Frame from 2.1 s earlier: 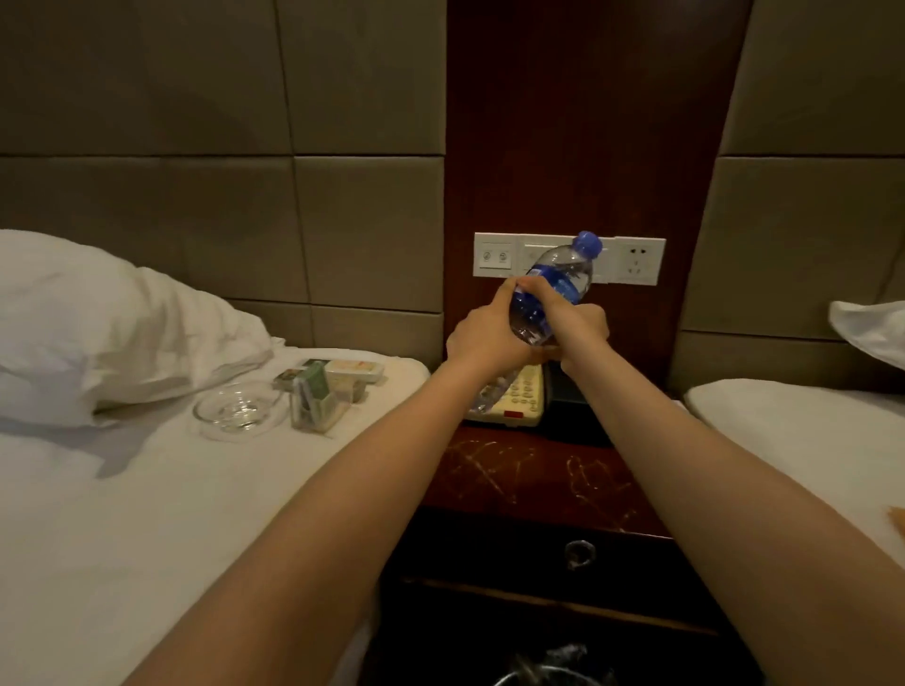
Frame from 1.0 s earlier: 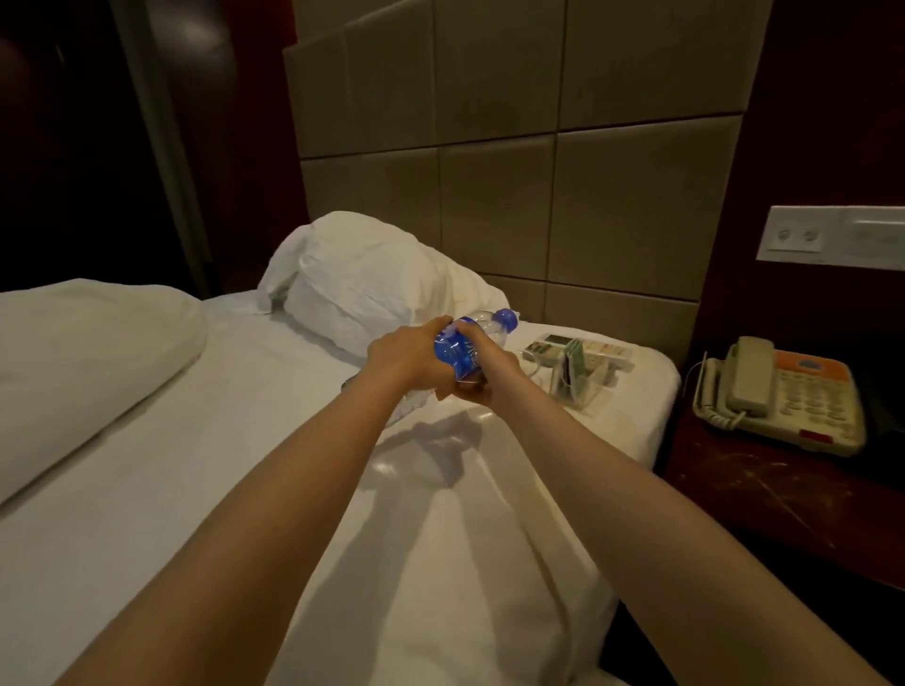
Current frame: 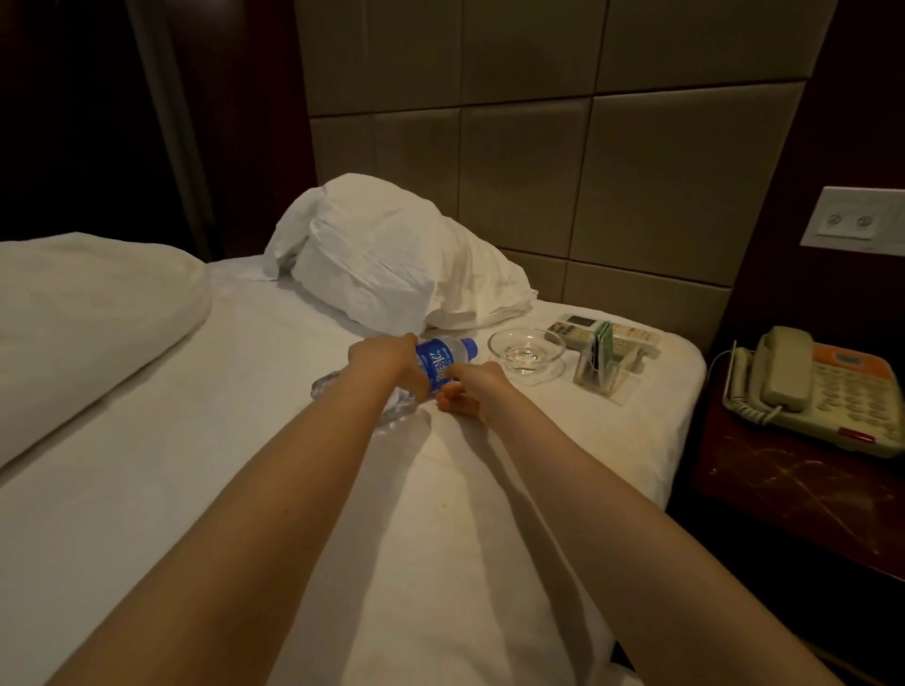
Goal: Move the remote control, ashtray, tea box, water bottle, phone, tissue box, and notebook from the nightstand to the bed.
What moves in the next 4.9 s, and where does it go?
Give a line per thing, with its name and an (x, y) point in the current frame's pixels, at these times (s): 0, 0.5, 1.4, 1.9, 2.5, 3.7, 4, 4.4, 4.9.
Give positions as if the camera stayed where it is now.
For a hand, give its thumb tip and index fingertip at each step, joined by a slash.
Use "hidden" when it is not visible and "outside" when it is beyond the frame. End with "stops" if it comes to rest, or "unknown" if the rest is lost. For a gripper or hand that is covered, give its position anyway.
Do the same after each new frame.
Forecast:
beige corded telephone: (820, 393) (820, 393) (820, 393) (820, 393) (806, 389) (793, 384) (808, 389) (782, 405) (758, 441)
left hand: (427, 401)/(411, 348) (473, 331)/(457, 306) (725, 373)/(719, 362) (745, 391)/(725, 384) (725, 370)/(710, 376) (689, 356)/(674, 378) (683, 353)/(669, 379) (650, 368)/(646, 385) (621, 382)/(611, 395)
right hand: (442, 377)/(447, 382) (488, 351)/(489, 356) (770, 382)/(756, 384) (867, 400)/(857, 406) (875, 386)/(866, 374) (901, 380)/(869, 405) outside/(864, 397) (888, 385)/(837, 409) (853, 401)/(784, 414)

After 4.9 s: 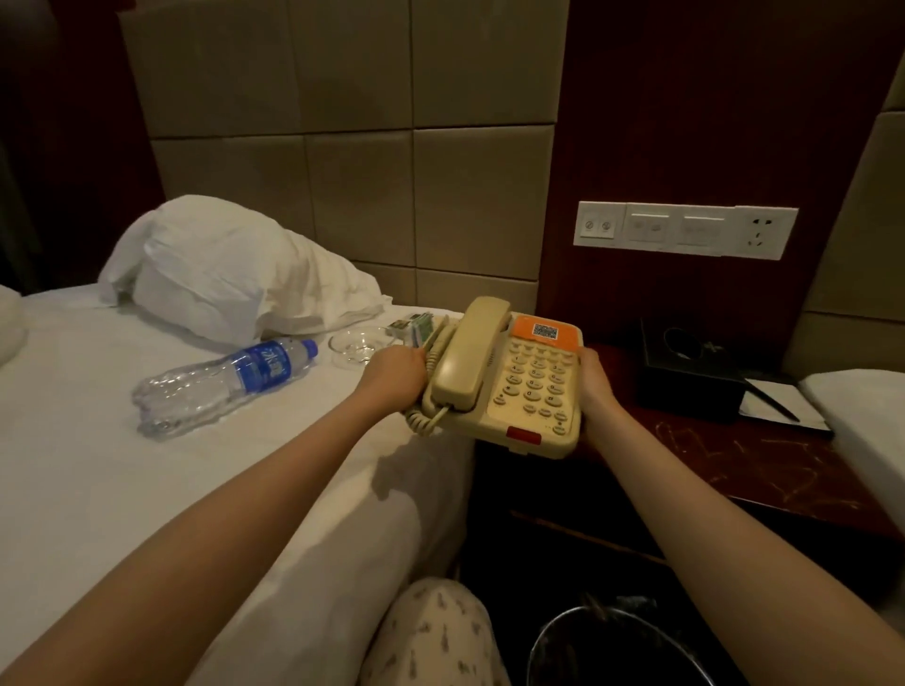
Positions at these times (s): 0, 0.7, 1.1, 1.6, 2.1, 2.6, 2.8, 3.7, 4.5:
beige corded telephone: (505, 380) (348, 412) (329, 407) (325, 409) (345, 410) stops
black tissue box: (689, 368) (689, 368) (689, 368) (689, 368) (689, 368) (689, 368) (689, 368) (683, 362) (519, 327)
left hand: (412, 351)/(414, 365) (272, 366)/(271, 373) (270, 380)/(257, 400) (276, 387)/(242, 404) (374, 338)/(367, 308) (526, 352)/(526, 331) (576, 365)/(575, 340) (630, 391)/(628, 340) (551, 389)/(529, 314)
right hand: (568, 346)/(537, 363) (437, 375)/(404, 402) (416, 374)/(398, 409) (413, 375)/(412, 417) (443, 372)/(441, 394) (575, 373)/(569, 379) (638, 391)/(630, 382) (676, 409)/(688, 356) (549, 403)/(530, 322)

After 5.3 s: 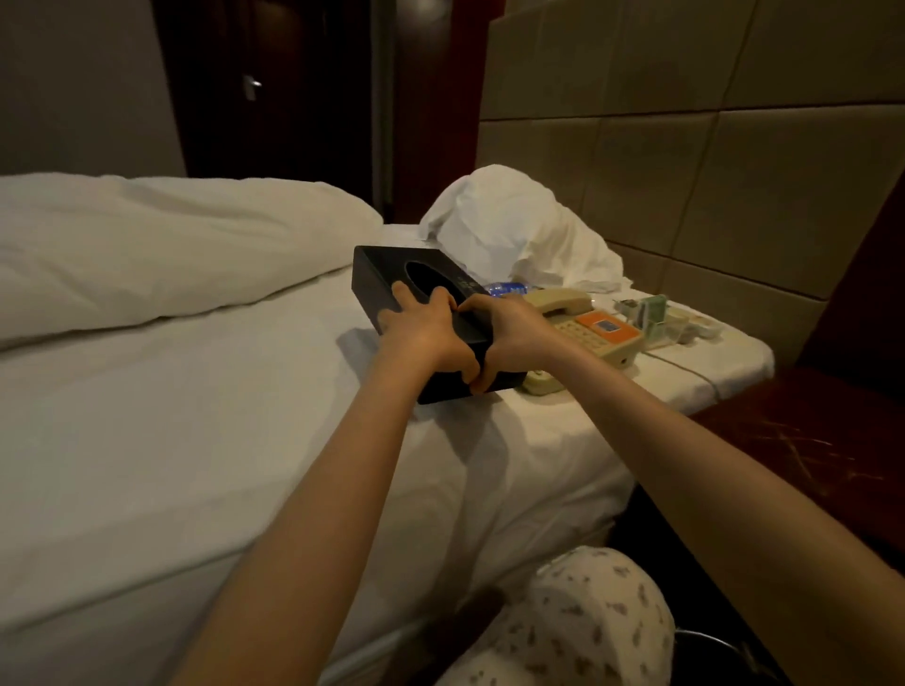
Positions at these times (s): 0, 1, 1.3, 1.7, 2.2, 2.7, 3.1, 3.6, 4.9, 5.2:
black tissue box: (436, 314) (431, 348) stops
notepad in black holder with pen: outside outside outside outside outside outside outside outside (618, 325) (496, 306)
left hand: (467, 369)/(448, 302) (580, 343)/(560, 305) (686, 344)/(675, 319) (860, 386)/(860, 373) outside outside outside outside (598, 327)/(599, 332) (483, 313)/(487, 319)
right hand: (467, 388)/(456, 310) (578, 334)/(580, 307) (705, 347)/(700, 327) outside outside outside outside outside (653, 337)/(649, 338) (531, 316)/(530, 318)

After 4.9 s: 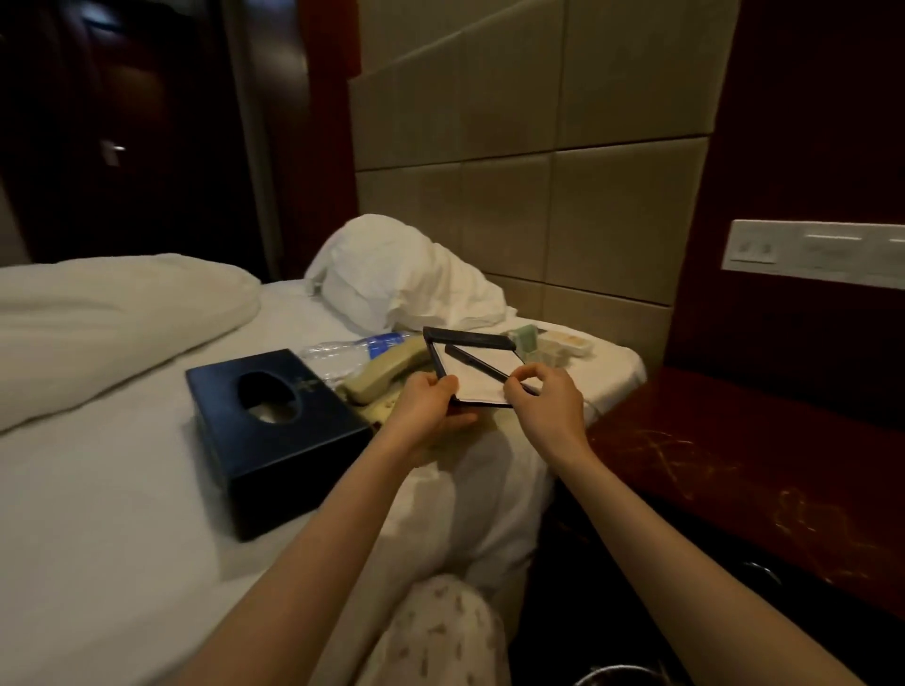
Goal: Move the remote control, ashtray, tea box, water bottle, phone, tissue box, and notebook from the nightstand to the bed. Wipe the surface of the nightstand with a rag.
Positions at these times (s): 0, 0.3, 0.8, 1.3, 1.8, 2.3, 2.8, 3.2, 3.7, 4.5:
notepad in black holder with pen: (477, 369) (348, 372) (98, 428) (105, 513) (135, 515) (135, 515) (135, 515) (135, 515) hidden hidden
left hand: (454, 377)/(460, 380) (322, 387)/(334, 390) (13, 478)/(44, 479) outside (17, 538)/(11, 515) (198, 416)/(203, 394) (399, 374)/(411, 361) (540, 390)/(560, 380) (799, 451)/(821, 448) outside
right hand: (508, 378)/(506, 379) (378, 380)/(379, 381) (115, 435)/(130, 424) (110, 517)/(126, 504) (111, 497)/(132, 468) (268, 392)/(261, 387) (457, 371)/(445, 369) (603, 400)/(588, 390) (894, 466)/(860, 453) outside

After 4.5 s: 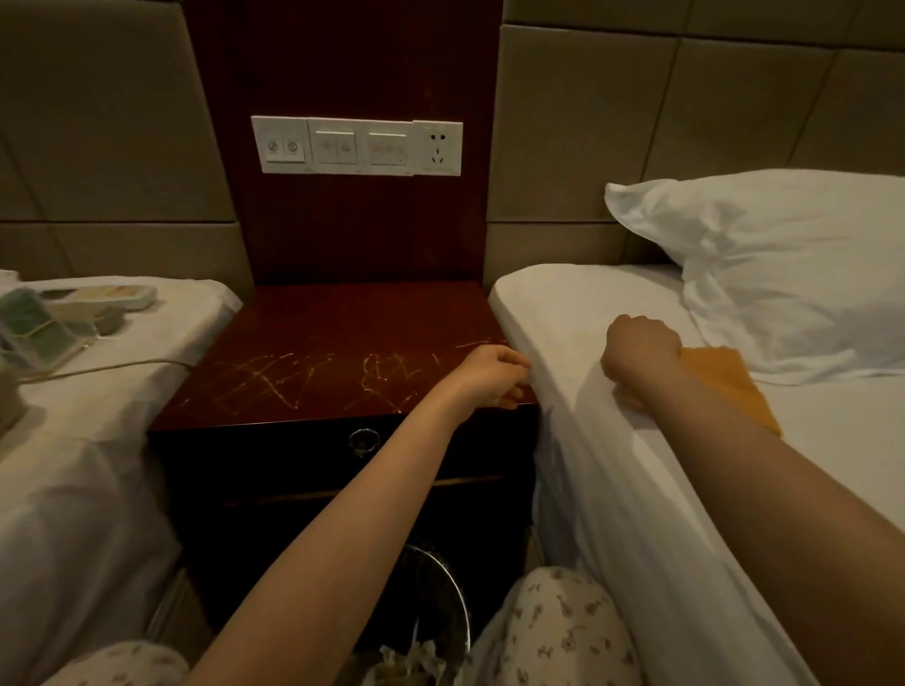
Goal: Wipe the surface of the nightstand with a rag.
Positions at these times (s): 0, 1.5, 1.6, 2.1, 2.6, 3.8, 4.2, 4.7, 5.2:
orange rag: (714, 385) (372, 300) (333, 286) (250, 257) (259, 275) (233, 288) (210, 316) (166, 366) (197, 410)
left hand: (525, 369)/(530, 365) (426, 332)/(425, 312) (397, 334)/(396, 320) (298, 263)/(290, 269) (276, 286)/(244, 270) (249, 304)/(258, 304) (245, 334)/(239, 337) (210, 378)/(186, 378) (253, 414)/(243, 423)
right hand: (622, 357)/(627, 346) (434, 284)/(441, 289) (416, 270)/(419, 270) (336, 239)/(334, 244) (314, 288)/(310, 267) (282, 303)/(271, 310) (273, 327)/(252, 333) (252, 367)/(225, 375) (286, 400)/(269, 414)

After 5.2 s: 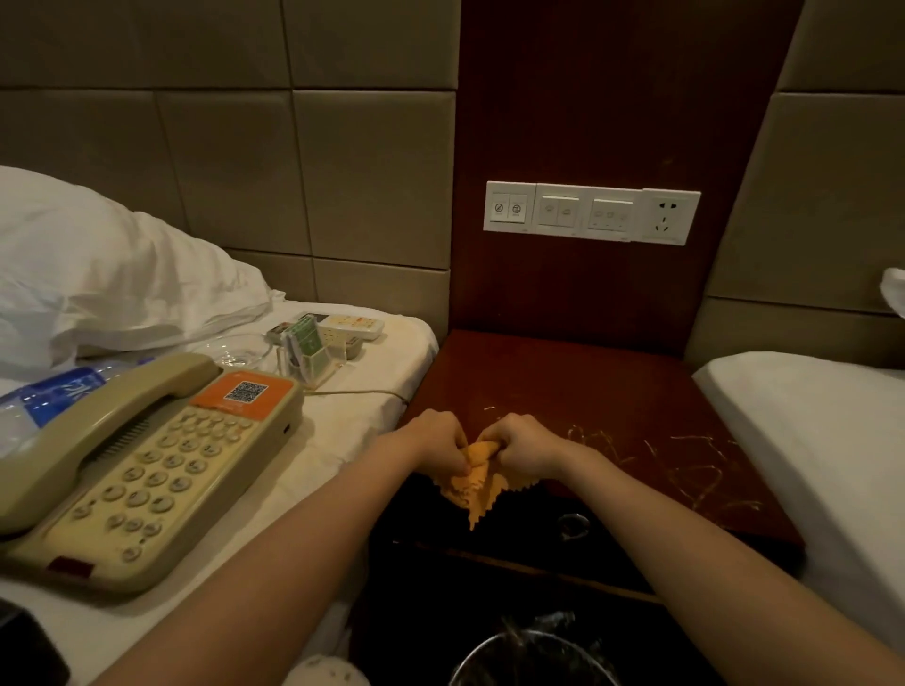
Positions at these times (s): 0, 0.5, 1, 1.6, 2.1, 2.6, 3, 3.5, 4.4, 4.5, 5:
orange rag: (481, 478) (527, 522) (527, 381) (517, 352) (517, 337) (511, 357) (506, 388) (510, 423) (536, 527) (533, 539) (531, 406)
left hand: (466, 466)/(457, 473) (511, 498)/(508, 503) (515, 359)/(517, 359) (499, 336)/(503, 340) (497, 326)/(504, 324) (490, 343)/(500, 341) (482, 375)/(495, 371) (483, 411)/(494, 408) (517, 513)/(513, 510) (516, 519)/(513, 514) (509, 380)/(514, 378)
right hand: (496, 458)/(478, 468) (529, 506)/(514, 503) (549, 366)/(531, 365) (534, 350)/(519, 346) (523, 338)/(513, 335) (527, 358)/(512, 351) (526, 389)/(510, 379) (536, 420)/(519, 419) (546, 505)/(544, 511) (542, 521)/(541, 519) (553, 387)/(535, 379)

